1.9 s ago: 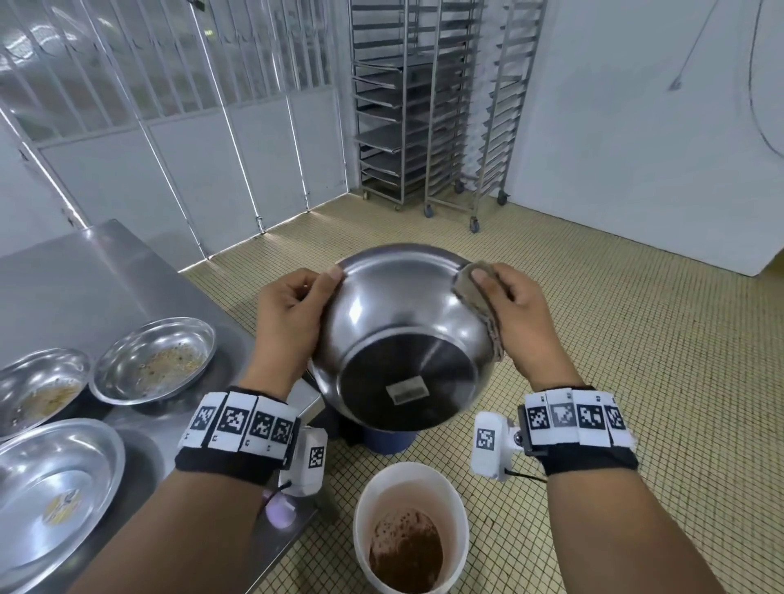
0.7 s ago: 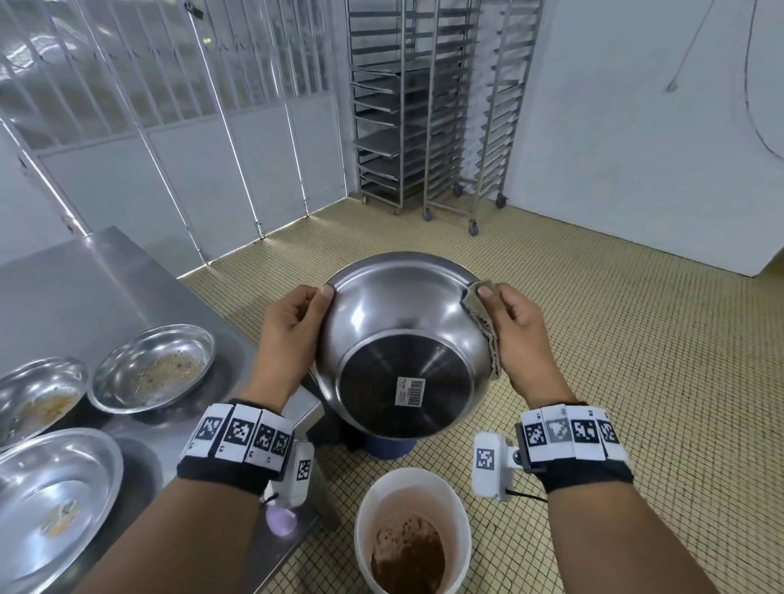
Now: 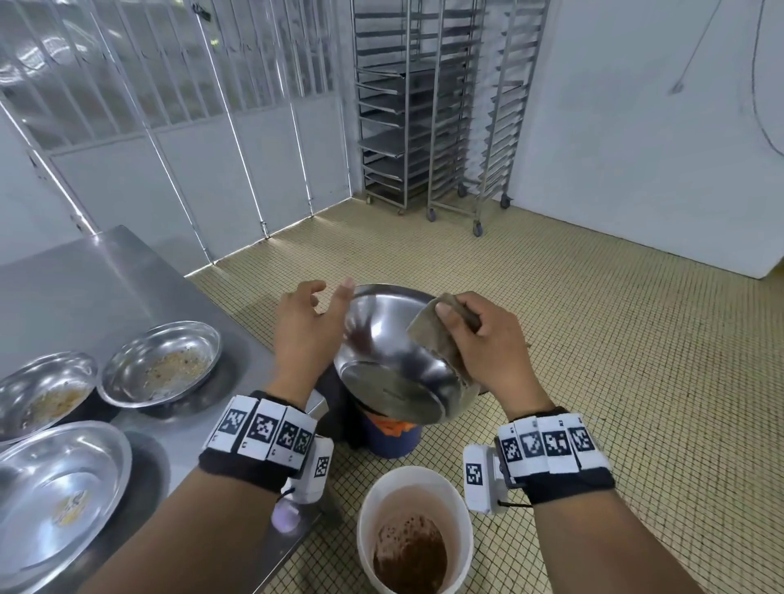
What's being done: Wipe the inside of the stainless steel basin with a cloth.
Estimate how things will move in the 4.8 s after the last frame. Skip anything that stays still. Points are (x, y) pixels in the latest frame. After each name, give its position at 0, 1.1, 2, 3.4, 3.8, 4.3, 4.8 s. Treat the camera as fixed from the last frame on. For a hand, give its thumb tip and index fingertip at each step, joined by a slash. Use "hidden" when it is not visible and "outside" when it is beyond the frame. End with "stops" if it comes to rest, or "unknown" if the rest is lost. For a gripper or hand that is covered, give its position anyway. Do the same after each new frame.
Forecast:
large stainless steel basin: (398, 355) (392, 376) (415, 418) (386, 415) (422, 388) (414, 373) (413, 363)
gray-brown cloth: (436, 327) (429, 359) (406, 385) (382, 462) (384, 350) (420, 333) (399, 419)
left hand: (347, 278)/(326, 285) (336, 350)/(336, 359) (359, 362)/(366, 356) (326, 380)/(330, 368) (359, 344)/(362, 333) (353, 329)/(354, 314) (357, 326)/(355, 316)
right hand: (443, 305)/(443, 318) (411, 341)/(429, 342) (392, 368)/(394, 369) (386, 448)/(373, 432) (395, 347)/(385, 326) (427, 342)/(420, 314) (396, 426)/(388, 418)

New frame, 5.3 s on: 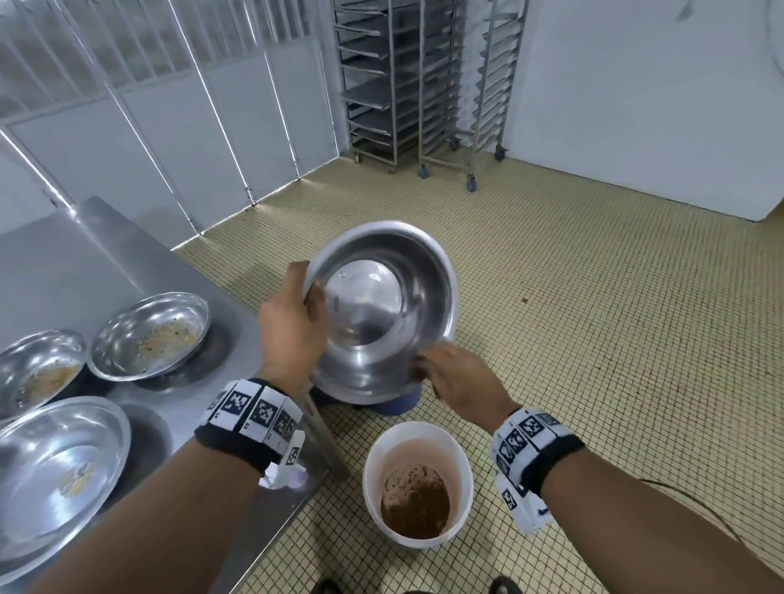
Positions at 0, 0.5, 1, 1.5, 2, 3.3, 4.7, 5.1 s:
large stainless steel basin: (379, 311) (396, 354) (399, 364) (401, 365) (402, 361) (402, 345) (391, 318) (396, 324)
gray-brown cloth: (421, 366) (419, 261) (426, 285) (452, 286) (449, 293) (451, 260) (460, 278) (456, 252)
left hand: (314, 281)/(313, 273) (334, 304)/(333, 303) (345, 301)/(345, 306) (354, 296)/(358, 291) (347, 295)/(351, 293) (342, 290)/(346, 290) (321, 264)/(326, 259) (329, 269)/(333, 268)
right hand: (419, 367)/(411, 367) (424, 257)/(436, 237) (429, 270)/(423, 269) (433, 293)/(447, 287) (444, 269)/(454, 277) (440, 272)/(450, 257) (448, 276)/(458, 267) (445, 264)/(459, 251)

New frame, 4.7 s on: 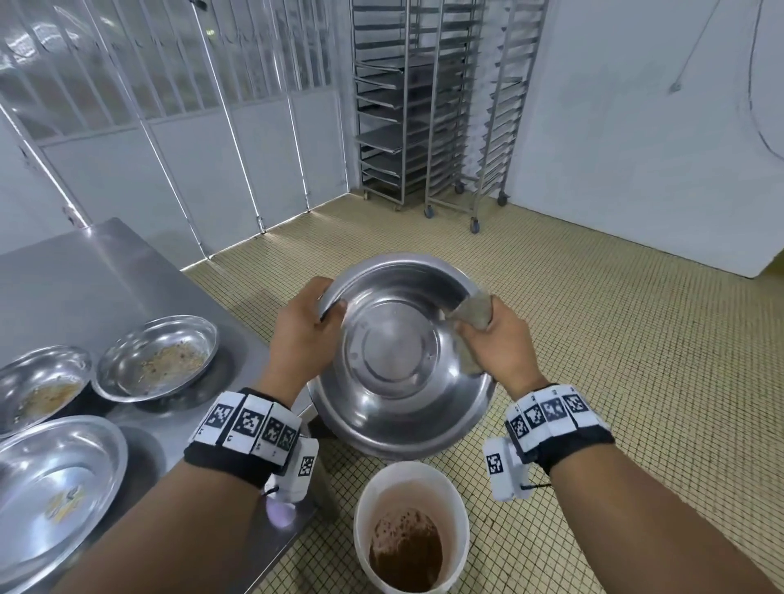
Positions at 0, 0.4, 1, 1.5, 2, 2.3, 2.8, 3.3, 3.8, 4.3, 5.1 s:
large stainless steel basin: (401, 355) (406, 361) (404, 368) (409, 379) (396, 388) (384, 358) (384, 351) (387, 390) (393, 382) (398, 382) (387, 374)
gray-brown cloth: (469, 320) (466, 295) (463, 296) (457, 296) (446, 305) (453, 302) (461, 310) (447, 313) (454, 306) (448, 298) (458, 313)
left hand: (338, 299)/(343, 295) (345, 304)/(349, 304) (358, 304)/(363, 306) (358, 316)/(363, 322) (344, 324)/(351, 328) (320, 304)/(327, 305) (316, 300)/(323, 301) (340, 326)/(352, 319) (330, 326)/(338, 327) (336, 326)/(340, 326) (325, 318)/(333, 320)
right hand: (457, 317)/(467, 310) (455, 305)/(469, 295) (453, 310)/(457, 293) (448, 307)/(456, 290) (436, 316)/(444, 301) (437, 308)/(448, 297) (446, 311)/(457, 304) (438, 327)/(441, 314) (437, 314)/(453, 302) (437, 309)/(451, 293) (446, 320)/(456, 311)

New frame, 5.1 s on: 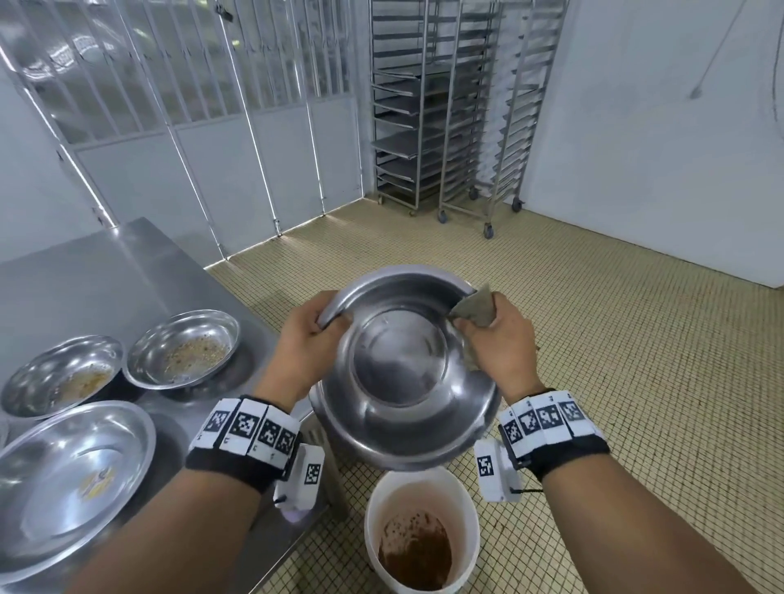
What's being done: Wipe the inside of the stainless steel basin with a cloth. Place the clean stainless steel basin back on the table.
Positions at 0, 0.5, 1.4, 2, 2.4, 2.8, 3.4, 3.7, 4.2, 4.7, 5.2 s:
large stainless steel basin: (405, 366) (405, 348) (404, 361) (409, 338) (407, 367) (400, 344) (382, 356) (325, 344) (102, 451) outside outside
gray-brown cloth: (474, 310) (479, 304) (465, 296) (484, 289) (470, 301) (478, 324) (454, 319) (407, 328) (200, 378) outside outside
left hand: (348, 311)/(355, 313) (339, 307)/(348, 302) (352, 312)/(364, 311) (340, 303)/(350, 304) (348, 313)/(359, 308) (335, 316)/(343, 307) (314, 326)/(321, 301) (254, 385)/(247, 366) outside outside outside
right hand: (462, 316)/(473, 307) (461, 308)/(474, 303) (456, 303)/(463, 294) (469, 291)/(484, 285) (460, 310)/(465, 299) (470, 325)/(474, 321) (438, 324)/(443, 315) (402, 343)/(402, 326) (192, 388)/(196, 372) outside outside

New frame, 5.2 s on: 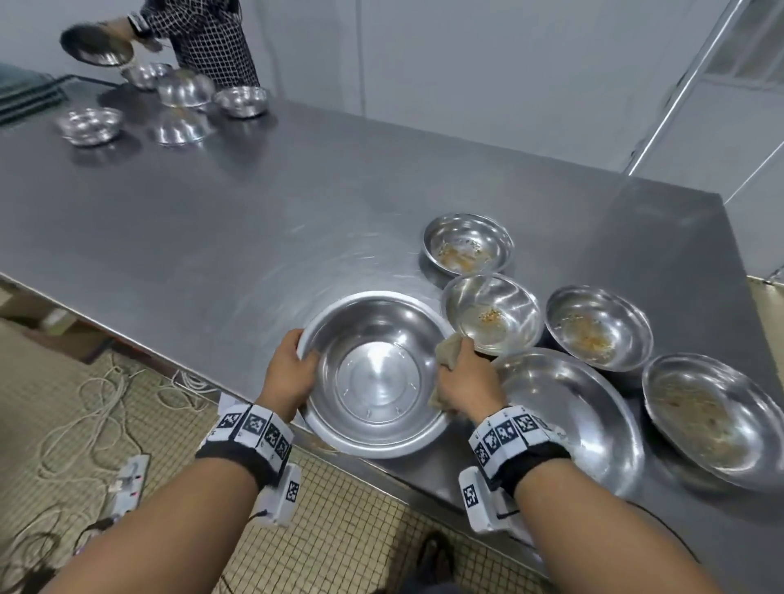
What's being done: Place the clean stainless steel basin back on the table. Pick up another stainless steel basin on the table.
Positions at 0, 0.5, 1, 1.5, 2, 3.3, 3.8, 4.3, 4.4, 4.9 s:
large stainless steel basin: (377, 374) (369, 356) (375, 348) (377, 344) (377, 343) (377, 343) (377, 343) (377, 343) (377, 343) hidden
gray-brown cloth: (448, 355) (433, 332) (441, 337) (459, 335) (518, 283) (533, 187) (603, 336) outside outside outside
small stainless steel basin: (468, 246) (468, 246) (468, 246) (468, 246) (468, 246) (470, 183) (523, 291) (752, 584) outside outside
left hand: (323, 345)/(318, 335) (315, 333)/(314, 324) (334, 319)/(328, 303) (349, 301)/(345, 290) (392, 263)/(388, 261) (428, 175)/(426, 165) (476, 254)/(482, 243) (683, 504)/(720, 490) outside outside
right hand: (444, 364)/(462, 341) (427, 332)/(443, 327) (433, 334)/(446, 336) (458, 327)/(468, 334) (517, 272)/(515, 289) (526, 186)/(533, 178) (591, 324)/(612, 316) outside outside outside

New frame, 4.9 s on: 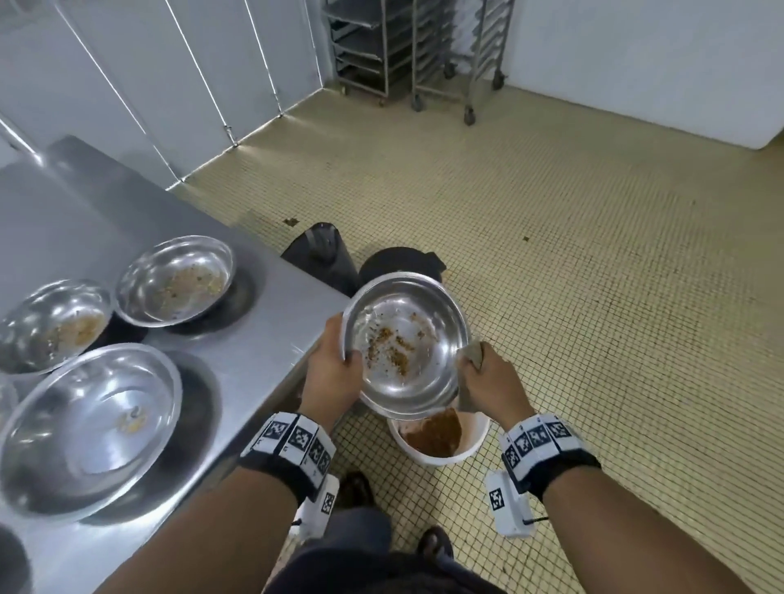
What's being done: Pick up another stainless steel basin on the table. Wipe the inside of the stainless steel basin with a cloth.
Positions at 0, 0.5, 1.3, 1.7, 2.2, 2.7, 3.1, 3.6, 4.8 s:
gray-brown cloth: (470, 360) (484, 294) (442, 312) (447, 280) (441, 274) (436, 284) (427, 294) (427, 301) (443, 317)
small stainless steel basin: (405, 344) (421, 303) (461, 322) (460, 306) (451, 297) (452, 298) (452, 300) (445, 286) (452, 275)
left hand: (357, 348)/(354, 316) (391, 290)/(386, 266) (440, 304)/(429, 279) (431, 286)/(424, 261) (420, 276)/(417, 247) (417, 275)/(415, 248) (415, 276)/(415, 247) (407, 271)/(408, 238) (417, 270)/(424, 236)
right hand: (464, 357)/(463, 361) (475, 291)/(475, 297) (459, 308)/(444, 294) (453, 274)/(453, 276) (440, 270)/(439, 256) (443, 277)/(440, 268) (435, 280)/(422, 276) (426, 284)/(415, 286) (449, 322)/(440, 309)

